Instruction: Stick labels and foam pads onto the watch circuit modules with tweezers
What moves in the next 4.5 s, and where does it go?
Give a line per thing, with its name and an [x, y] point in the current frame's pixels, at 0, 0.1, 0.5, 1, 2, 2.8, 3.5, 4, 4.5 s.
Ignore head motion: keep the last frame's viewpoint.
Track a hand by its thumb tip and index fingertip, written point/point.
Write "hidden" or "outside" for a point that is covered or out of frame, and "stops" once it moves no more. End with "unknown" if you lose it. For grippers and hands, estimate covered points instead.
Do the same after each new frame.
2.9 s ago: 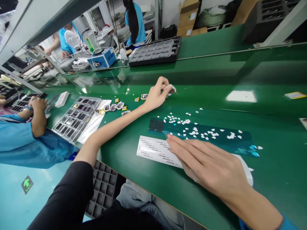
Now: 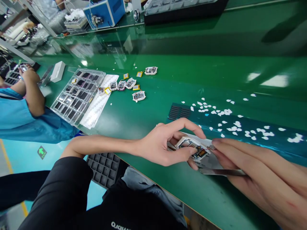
metal tweezers: [222, 172] [220, 171] [204, 174] [221, 174] [269, 147] [244, 143] [277, 150] [249, 153] [251, 149]
white watch circuit module with battery: [194, 148] [194, 148] [189, 149] [187, 151] [193, 153] [194, 156] [200, 160] [197, 155] [196, 156]
small white label: hidden hidden hidden hidden hidden hidden [227, 161] [193, 155] [193, 154]
left hand: [201, 154]/[205, 139] [200, 153]/[204, 139] [194, 154]/[191, 146] [197, 153]/[189, 148] [198, 158]/[198, 154] [195, 157]/[198, 157] [202, 162]/[205, 163] [195, 165]/[212, 154] [194, 164]/[210, 154]
right hand: [224, 166]/[216, 145] [225, 169]/[216, 147] [216, 175]/[206, 156] [210, 161]/[197, 152] [250, 139]/[232, 154] [230, 146]/[232, 169] [271, 140]/[254, 156] [234, 149]/[218, 157] [226, 143]/[213, 153]

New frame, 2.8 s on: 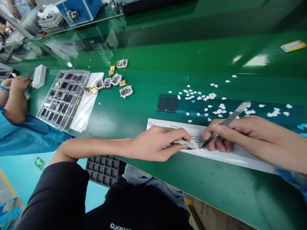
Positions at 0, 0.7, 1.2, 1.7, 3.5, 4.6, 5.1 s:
metal tweezers: [225, 124] [254, 126] [229, 133] [230, 129] [232, 113] [224, 109] [219, 116]
white watch circuit module with battery: [183, 144] [181, 148] [167, 141] [170, 142] [161, 99] [175, 115] [177, 116]
small white label: hidden [211, 143] [181, 143] [180, 142] hidden hidden hidden
left hand: [184, 145]/[187, 144] [189, 149]/[193, 148] [183, 152]/[198, 139] [182, 152]/[197, 140] [163, 99]/[164, 98] [179, 113]/[181, 112] [179, 113]/[181, 113]
right hand: [212, 129]/[219, 151] [246, 117]/[235, 135] [215, 131]/[203, 141] [207, 126]/[199, 138] [212, 116]/[205, 106] [202, 107]/[194, 104] [209, 104]/[197, 97]

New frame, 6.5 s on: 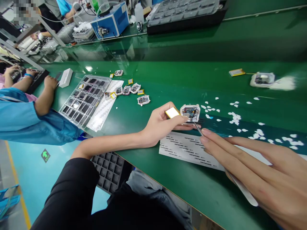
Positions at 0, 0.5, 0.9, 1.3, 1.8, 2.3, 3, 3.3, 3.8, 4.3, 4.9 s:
metal tweezers: [225, 167] [225, 168] [237, 168] [236, 165] [238, 167] [252, 178] [296, 175] [266, 172] [240, 164] [232, 167] [229, 158]
white watch circuit module with battery: [190, 113] [190, 116] [191, 114] [188, 109] [161, 79] stops
white watch circuit module with battery: [262, 79] [262, 79] [262, 79] [262, 79] [262, 79] [262, 79] [222, 89] [248, 163] [209, 149] [204, 143] [200, 141]
left hand: [190, 116]/[175, 117] [192, 118]/[175, 120] [205, 119]/[181, 118] [193, 115]/[181, 107] [173, 101]/[172, 95] [214, 80]/[217, 73] [206, 83]/[204, 80] [234, 144]/[225, 132] [215, 152]/[209, 140] [208, 142]/[211, 137] [207, 141]/[207, 138]
right hand: [225, 164]/[202, 152] [221, 160]/[207, 144] [221, 158]/[209, 138] [222, 158]/[214, 138] [230, 175]/[233, 160] [230, 153]/[249, 152] [251, 151]/[240, 149] [237, 146]/[242, 135] [220, 146]/[226, 145] [218, 145]/[219, 140] [222, 147]/[216, 142]

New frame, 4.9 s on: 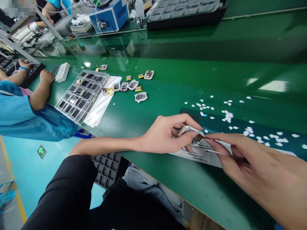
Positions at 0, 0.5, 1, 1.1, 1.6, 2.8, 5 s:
metal tweezers: [220, 153] [222, 160] [222, 157] [221, 161] [203, 167] [278, 140] hidden
white watch circuit module with battery: [193, 135] [198, 144] [197, 143] [196, 142] [193, 142] [195, 149] [201, 141]
left hand: [200, 136]/[200, 134] [210, 147]/[208, 142] [205, 144]/[200, 135] [204, 143]/[199, 134] [203, 144]/[197, 140] [202, 154]/[203, 151] [204, 151]/[220, 134]
right hand: [214, 142]/[208, 138] [230, 145]/[220, 124] [229, 155]/[220, 134] [224, 159]/[215, 135] [213, 156]/[208, 132] [267, 120]/[234, 144] unknown

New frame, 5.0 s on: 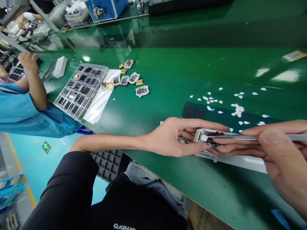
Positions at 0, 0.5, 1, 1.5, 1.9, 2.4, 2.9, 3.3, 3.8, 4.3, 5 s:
metal tweezers: hidden hidden hidden hidden [265, 120] [246, 126] [275, 137] [271, 157] [236, 164] [228, 165] [231, 167]
white watch circuit module with battery: [207, 138] [209, 139] [205, 138] [189, 106] [197, 122] [197, 126] [175, 82] [191, 106] [190, 105] [191, 107] [190, 108]
left hand: [211, 148]/[229, 129] [211, 149]/[225, 128] [205, 138]/[222, 132] [191, 105]/[187, 107] [197, 121]/[201, 121] [194, 124]/[199, 124] [175, 86]/[179, 87] [195, 100]/[194, 107] [213, 102]/[179, 110] [217, 106]/[181, 112] [212, 104]/[178, 113]

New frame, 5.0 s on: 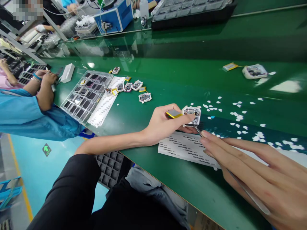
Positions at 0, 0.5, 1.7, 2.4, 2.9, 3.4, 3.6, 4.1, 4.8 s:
metal tweezers: [232, 173] [231, 168] [249, 170] [244, 154] outside [254, 179] [245, 171] [271, 167] [259, 176]
white watch circuit module with battery: [191, 116] [194, 116] [170, 71] stops
white watch circuit module with battery: [255, 72] [255, 72] [255, 72] [236, 69] [217, 136] [212, 144] [209, 143] [209, 145] [210, 146]
left hand: [212, 113]/[180, 120] [214, 118]/[188, 114] [178, 101]/[179, 82] [239, 70]/[231, 62] [223, 125]/[215, 126] [217, 142]/[229, 139] [212, 139]/[224, 138] [220, 139]/[220, 144] [220, 140]/[225, 146]
right hand: [223, 165]/[208, 147] [219, 158]/[209, 141] [231, 148]/[245, 149] [215, 152]/[220, 139] [263, 151]/[252, 133] [222, 147]/[224, 142] [221, 147]/[217, 144] [232, 148]/[223, 140] [234, 155]/[229, 136]

